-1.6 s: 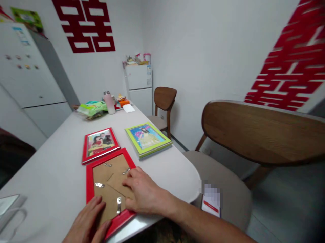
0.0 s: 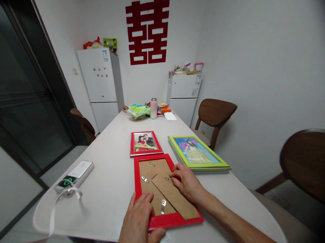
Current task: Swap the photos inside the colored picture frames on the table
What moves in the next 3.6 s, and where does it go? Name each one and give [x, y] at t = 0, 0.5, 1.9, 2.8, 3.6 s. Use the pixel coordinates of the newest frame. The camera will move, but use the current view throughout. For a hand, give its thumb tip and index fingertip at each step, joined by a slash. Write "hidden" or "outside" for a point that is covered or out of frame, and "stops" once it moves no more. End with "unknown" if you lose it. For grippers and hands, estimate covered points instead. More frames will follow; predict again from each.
red picture frame with purple photo: [160, 189] [158, 187] [159, 187] [176, 163] [198, 147]
left hand: [161, 231]/[157, 209] [161, 231]/[157, 203] [156, 235]/[157, 211] [173, 195]/[166, 187] [188, 159]/[180, 149]
right hand: [173, 177]/[169, 179] [167, 222]/[159, 218] [152, 161]/[151, 164] [176, 167]/[167, 169] [206, 141]/[204, 140]

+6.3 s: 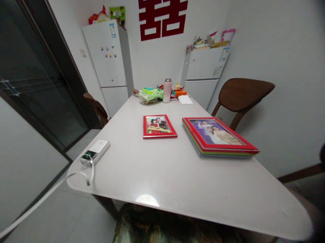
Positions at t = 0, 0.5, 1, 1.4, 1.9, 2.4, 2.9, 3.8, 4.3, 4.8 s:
red picture frame with red-dress couple photo: [158, 126] [158, 126] [158, 126] [152, 125] [159, 132] [156, 158] [155, 163] [158, 163] stops
white charging cable: hidden [70, 139] [97, 162] [83, 161] stops

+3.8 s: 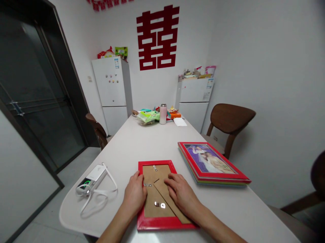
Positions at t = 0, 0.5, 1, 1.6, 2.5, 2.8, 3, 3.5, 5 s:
red picture frame with red-dress couple photo: [161, 192] [162, 191] [162, 190] [164, 188] [168, 191] [166, 189] [169, 191] [172, 188] [166, 192]
brown backing board with stand: [160, 190] [161, 190] [161, 190] [163, 186] [136, 187] [125, 195] [125, 196] [127, 197] [127, 197]
couple photo with white back: hidden hidden hidden hidden [164, 190] [165, 188] [169, 190] [165, 183] [142, 176]
left hand: [143, 186]/[145, 177] [143, 186]/[145, 174] [143, 187]/[143, 172] [146, 191]/[143, 175] [124, 176]/[126, 175] [113, 184]/[112, 179] [112, 187]/[111, 179] [179, 212]/[169, 179] [138, 182]/[137, 171]
right hand: [170, 186]/[164, 182] [163, 175]/[159, 174] [158, 175]/[153, 169] [172, 188]/[172, 178] [169, 185]/[166, 175] [185, 188]/[181, 174] [187, 186]/[182, 171] [180, 176]/[183, 158] [157, 171]/[155, 165]

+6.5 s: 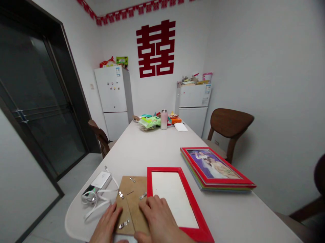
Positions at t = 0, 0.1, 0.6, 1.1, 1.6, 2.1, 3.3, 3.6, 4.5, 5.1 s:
red picture frame with red-dress couple photo: [173, 199] [173, 199] [173, 199] [169, 193] [167, 192] [170, 191] [166, 190] [166, 190] [167, 191] [168, 193]
brown backing board with stand: [132, 202] [132, 202] [130, 190] [168, 190] [167, 190] [169, 190] [166, 189] [166, 189] [166, 189] [166, 192]
left hand: [122, 238]/[121, 209] [122, 232]/[121, 208] [126, 213]/[120, 191] [164, 215]/[159, 192] [169, 219]/[162, 199] [171, 233]/[163, 203] [165, 227]/[164, 206] [164, 227]/[163, 203] [162, 230]/[162, 201] [169, 230]/[165, 202]
right hand: [140, 233]/[140, 206] [135, 238]/[135, 205] [151, 216]/[143, 185] [189, 208]/[176, 193] [187, 214]/[177, 198] [180, 184]/[177, 186] [175, 215]/[169, 215] [175, 218]/[169, 216] [154, 185]/[154, 189] [160, 167]/[160, 168]

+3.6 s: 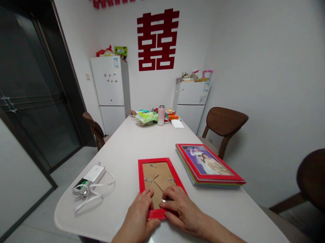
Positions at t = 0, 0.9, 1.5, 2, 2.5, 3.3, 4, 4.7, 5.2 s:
red picture frame with purple photo: [206, 162] [206, 162] [206, 162] [206, 162] [206, 162] [206, 162] [155, 164] [156, 146] [156, 146]
red picture frame with red-dress couple photo: [159, 185] [160, 185] [161, 187] [178, 171] [200, 150] [194, 155] [156, 147] [164, 149] [155, 147]
couple photo with white back: hidden hidden hidden hidden [203, 147] [195, 153] [155, 146] [164, 147] [155, 145]
stacked green and blue picture frames: [215, 184] [215, 184] [215, 184] [215, 184] [215, 184] [215, 184] [158, 166] [154, 160] [154, 160]
right hand: [167, 212]/[160, 209] [147, 180]/[147, 183] [154, 162]/[154, 163] [178, 173]/[171, 175] [210, 150]/[201, 147] [208, 158]/[203, 162] [170, 143]/[173, 134] [178, 132]/[170, 138] [156, 144]/[158, 152]

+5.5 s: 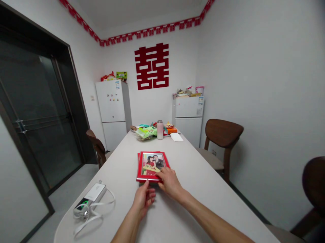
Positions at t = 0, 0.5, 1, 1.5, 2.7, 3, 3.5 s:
red picture frame with red-dress couple photo: [153, 166] [178, 200] [173, 220] [166, 208] [165, 213] stops
brown backing board with stand: hidden hidden [173, 219] [166, 207] [164, 215] [165, 213] [164, 210]
couple photo with white back: [153, 165] [180, 201] hidden hidden hidden hidden hidden
left hand: [150, 178]/[154, 185] [178, 224]/[178, 212] outside outside/[180, 239] [149, 225]/[147, 204] stops
right hand: [160, 185]/[155, 177] [191, 185]/[190, 172] [188, 208]/[181, 192] [183, 203]/[177, 190] [153, 197]/[154, 199] [160, 187]/[158, 187] [172, 233]/[163, 229]

